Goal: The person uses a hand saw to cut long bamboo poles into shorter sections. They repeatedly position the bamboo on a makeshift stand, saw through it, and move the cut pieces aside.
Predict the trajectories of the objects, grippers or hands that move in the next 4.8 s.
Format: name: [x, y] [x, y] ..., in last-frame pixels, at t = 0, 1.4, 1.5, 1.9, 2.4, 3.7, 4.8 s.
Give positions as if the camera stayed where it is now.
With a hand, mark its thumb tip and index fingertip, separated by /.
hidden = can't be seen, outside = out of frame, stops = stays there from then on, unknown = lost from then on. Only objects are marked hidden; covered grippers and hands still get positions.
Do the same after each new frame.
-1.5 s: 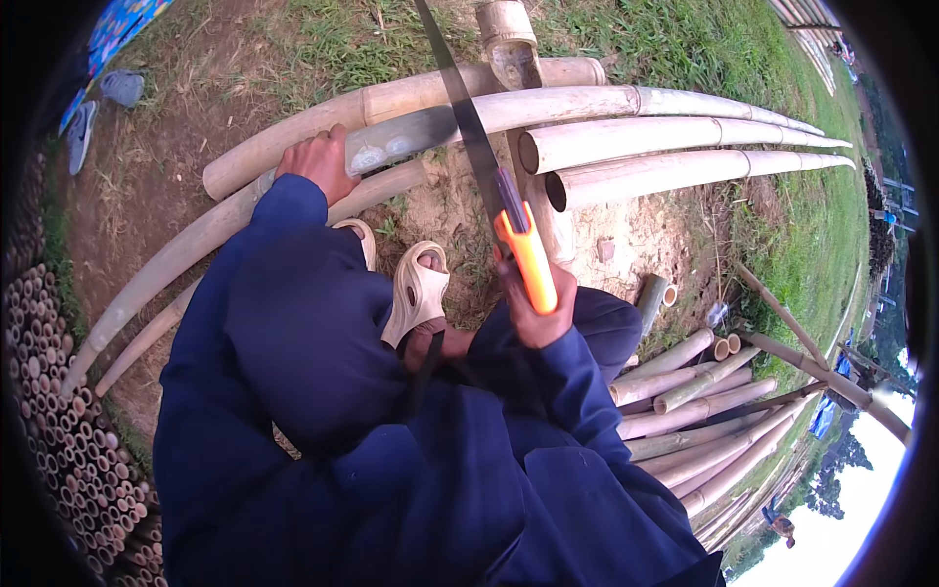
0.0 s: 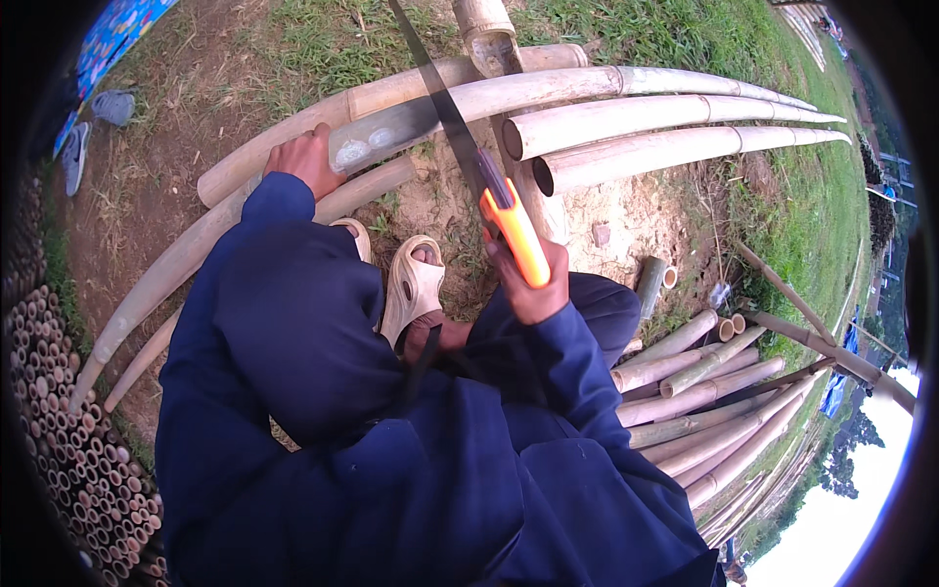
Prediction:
hand saw with orange handle: [472, 156] [473, 164] [463, 158] [467, 147] [459, 133] [463, 197] [437, 95]
long pale bamboo pole: [491, 97] [485, 91] [482, 86] [487, 87] [486, 83] [455, 62] [465, 57]
left hand: [335, 173]/[321, 137] [332, 164]/[316, 129] [328, 169]/[313, 133] [334, 160]/[318, 125] [330, 153]/[318, 116] [317, 133]/[312, 108] [327, 120]/[325, 100]
right hand: [489, 253]/[493, 257] [492, 262]/[497, 267] [479, 260]/[487, 264] [483, 239]/[489, 246] [471, 226]/[480, 237] [485, 291]/[483, 271] [447, 173]/[460, 187]

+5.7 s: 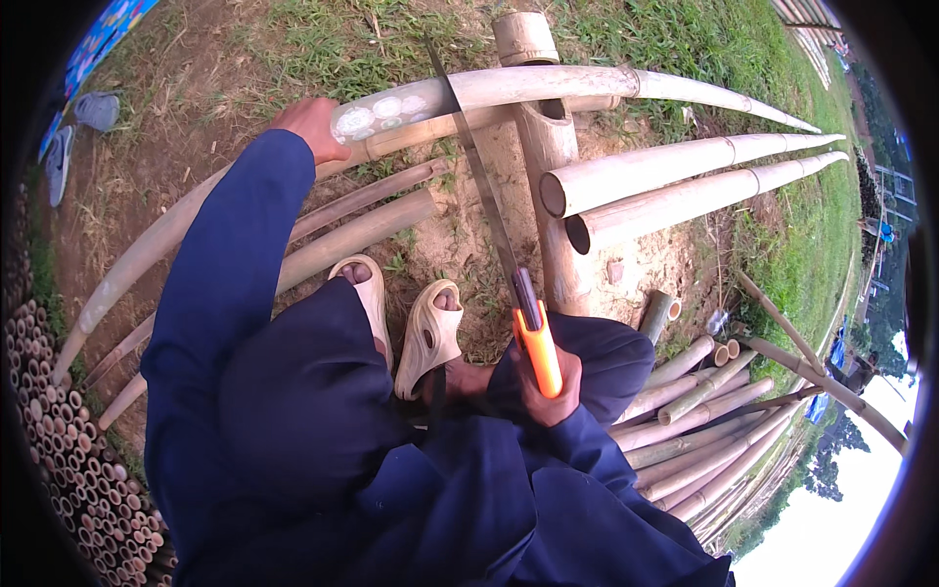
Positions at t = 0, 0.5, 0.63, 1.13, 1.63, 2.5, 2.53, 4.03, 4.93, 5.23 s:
hand saw with orange handle: [503, 249] [506, 257] [480, 117] [478, 132] [485, 191] [492, 226] [502, 256] [689, 346] [680, 318] [682, 337]
long pale bamboo pole: [491, 87] [489, 87] [510, 84] [501, 84] [495, 92] [493, 87] [491, 87] [656, 81] stops
grey-green mottled bamboo section: hidden hidden hidden hidden hidden hidden hidden [251, 220] [211, 250] [211, 250]
thin split bamboo strip: [305, 226] [305, 226] [305, 226] [305, 226] [305, 226] [305, 226] [305, 226] [305, 226] [305, 226] [234, 342]
left hand: [340, 149]/[334, 119] [337, 153]/[332, 123] [344, 150]/[341, 119] [345, 150]/[341, 120] [343, 153]/[339, 120] [336, 158]/[332, 127] [337, 158]/[333, 127] [364, 206]/[361, 200] [350, 228]/[347, 215] [365, 273]/[364, 253]
right hand: [515, 343]/[516, 325] [519, 355]/[522, 326] [490, 227]/[501, 241] [489, 238]/[496, 243] [498, 291]/[500, 281] [503, 322]/[504, 306] [510, 343]/[510, 325] [654, 382]/[653, 383] [635, 377]/[644, 367] [569, 290]/[575, 256]

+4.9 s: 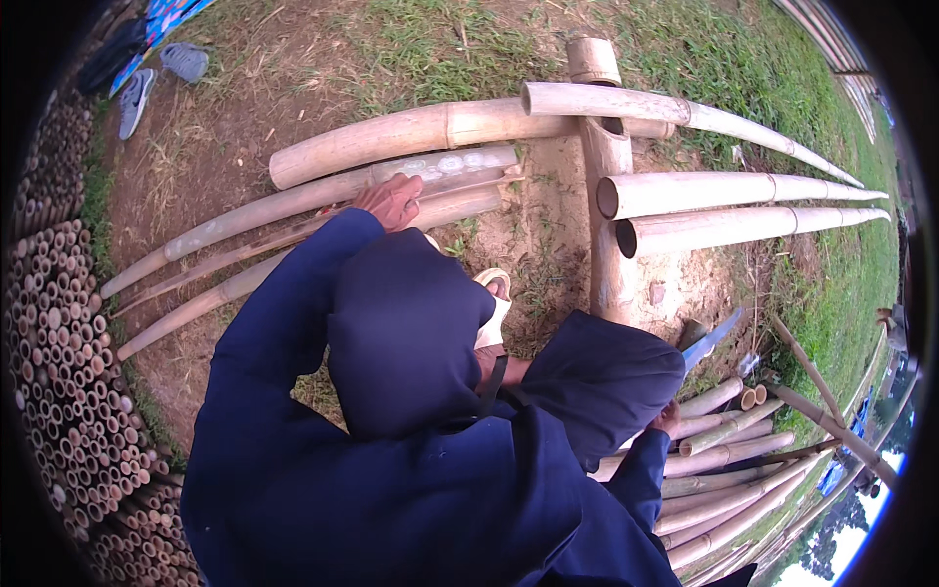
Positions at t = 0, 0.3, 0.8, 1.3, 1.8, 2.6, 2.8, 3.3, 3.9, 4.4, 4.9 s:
long pale bamboo pole: [704, 117] [704, 117] [704, 117] [704, 117] [704, 117] [702, 123] [636, 129] [609, 104] [589, 103] [527, 117] [391, 127]
thin split bamboo strip: [286, 236] [289, 287] [274, 296] [311, 330] [480, 288] [498, 285] stops
left hand: [412, 211]/[411, 198] [422, 250]/[423, 233] [342, 296]/[316, 284] [383, 311]/[370, 306] [482, 141]/[476, 112] [426, 150]/[426, 109] [243, 215]/[240, 174] [227, 163]/[228, 147] [470, 124]/[465, 85] [298, 187]/[292, 147] [208, 224]/[200, 189]
right hand: [658, 400]/[669, 391] [607, 285]/[614, 252] [509, 256]/[509, 244] [546, 265]/[545, 250] [531, 301]/[531, 263] [624, 356]/[648, 327] [629, 369]/[655, 342] [632, 377]/[655, 353] [633, 373]/[653, 353] [609, 347]/[626, 318] [531, 270]/[519, 252]

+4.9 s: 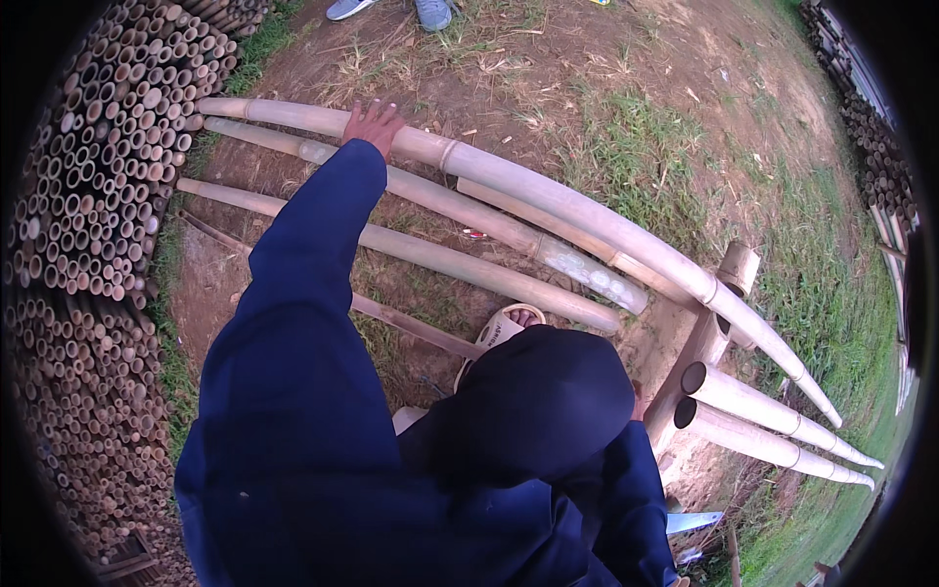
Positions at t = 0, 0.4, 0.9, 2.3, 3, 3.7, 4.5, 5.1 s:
long pale bamboo pole: [587, 214] [587, 229] [587, 229] [587, 229] [587, 229] [550, 233] [601, 237] [718, 296]
thin split bamboo strip: [403, 321] [403, 321] [435, 257] [545, 209] [560, 213] [479, 191] [466, 178] [534, 213]
left hand: [382, 155]/[398, 121] [417, 214]/[415, 177] [402, 263]/[401, 240] [540, 227]/[527, 196] [628, 281]/[631, 245] [635, 280]/[635, 258] [555, 242]/[565, 214] [546, 242]/[561, 211]
right hand: [600, 394]/[600, 374] [599, 390]/[604, 386] [667, 352]/[672, 344] [735, 314]/[745, 292] [719, 304]/[727, 281] [721, 313]/[732, 283] [666, 279]/[673, 257] [725, 412]/[750, 391]

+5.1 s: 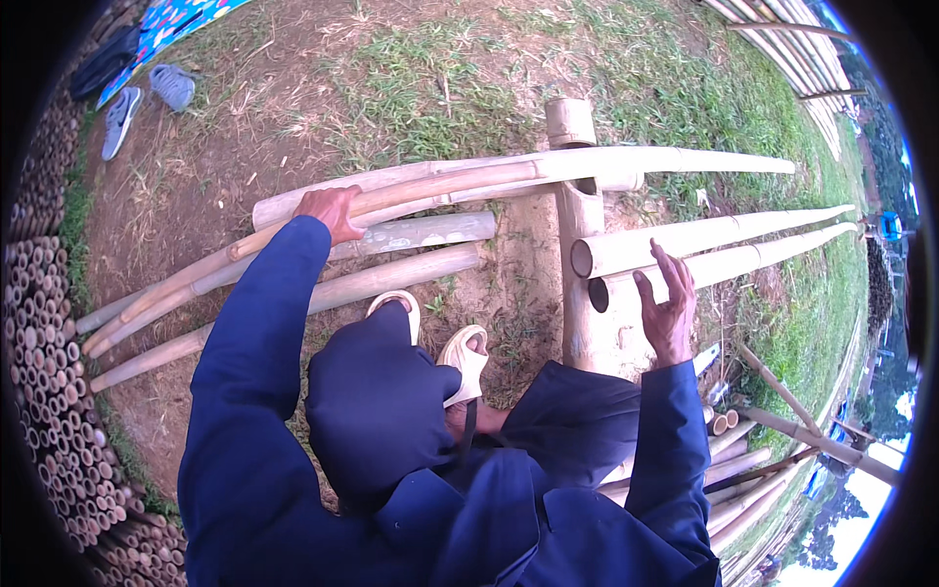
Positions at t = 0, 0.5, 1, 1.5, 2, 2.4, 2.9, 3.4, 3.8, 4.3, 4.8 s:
hand saw with orange handle: [706, 360] [706, 360] [706, 360] [706, 360] [706, 360] [706, 360] [706, 360] [670, 417] [734, 421] [602, 217] [555, 195]
long pale bamboo pole: [565, 164] [558, 170] [495, 157] [453, 162] [548, 158] [542, 157] [542, 157] [489, 157] [486, 157] [509, 158] [522, 158]
thin split bamboo strip: [345, 208] [342, 216] [327, 181] [290, 182] [338, 169] [333, 170] [291, 185] [296, 186] [287, 188] [302, 185] [312, 177]
left hand: [360, 232]/[358, 194] [343, 233]/[343, 194] [334, 203]/[333, 166] [358, 196]/[356, 164] [355, 191]/[352, 149] [359, 175]/[346, 144] [386, 200]/[361, 140] [387, 196]/[382, 163] [369, 198]/[368, 167] [370, 197]/[365, 167] [368, 193]/[368, 160]
right hand: [636, 275]/[650, 240] [582, 210]/[598, 164] [514, 185]/[519, 140] [540, 193]/[546, 137] [654, 428]/[667, 423] [583, 418]/[595, 411] [576, 402]/[589, 393] [638, 425]/[653, 421] [684, 440]/[689, 437] [574, 331]/[580, 321] [516, 299]/[528, 301]

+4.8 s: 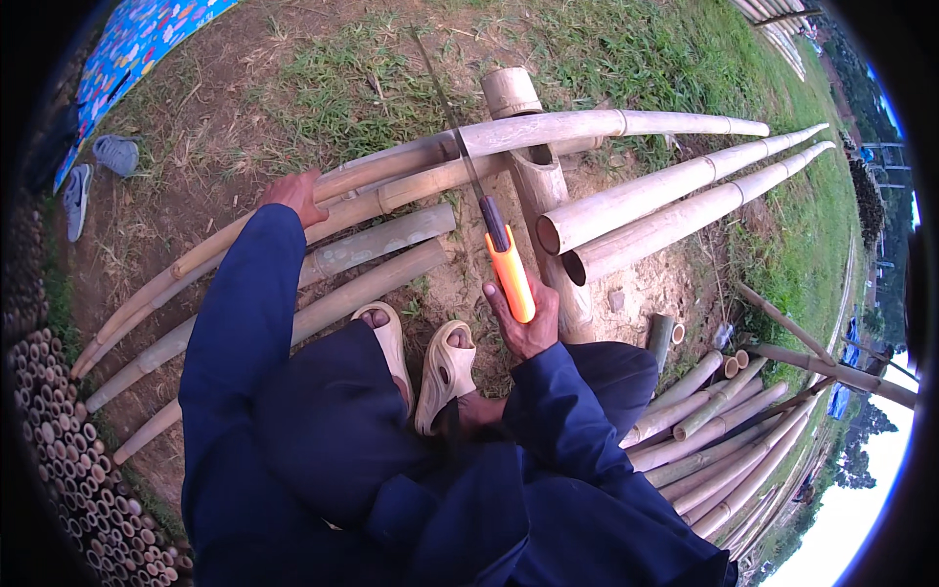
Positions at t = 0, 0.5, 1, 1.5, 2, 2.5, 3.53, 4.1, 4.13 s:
hand saw with orange handle: [480, 191] [467, 161] [453, 144] [459, 151] [472, 153] [463, 163] [442, 156] [466, 209] [470, 226]
long pale bamboo pole: [469, 139] [474, 141] [473, 139] [481, 138] [481, 136] [475, 140] [435, 154] stops
thin split bamboo strip: [264, 213] [265, 218] [269, 212] [267, 213] [267, 205] [264, 212] [316, 258] stops
left hand: [321, 214]/[314, 181] [318, 217]/[313, 180] [320, 214]/[314, 179] [321, 215]/[317, 178] [320, 214]/[316, 175] [320, 216]/[316, 170] [339, 207]/[324, 178] [334, 212]/[318, 185] [333, 212]/[317, 185]
right hand: [488, 292]/[502, 289] [477, 267]/[485, 271] [472, 239]/[484, 253] [481, 248]/[490, 260] [477, 243]/[485, 255] [481, 252]/[492, 265] [485, 263]/[490, 263] [502, 324]/[505, 316] [509, 346]/[512, 334]

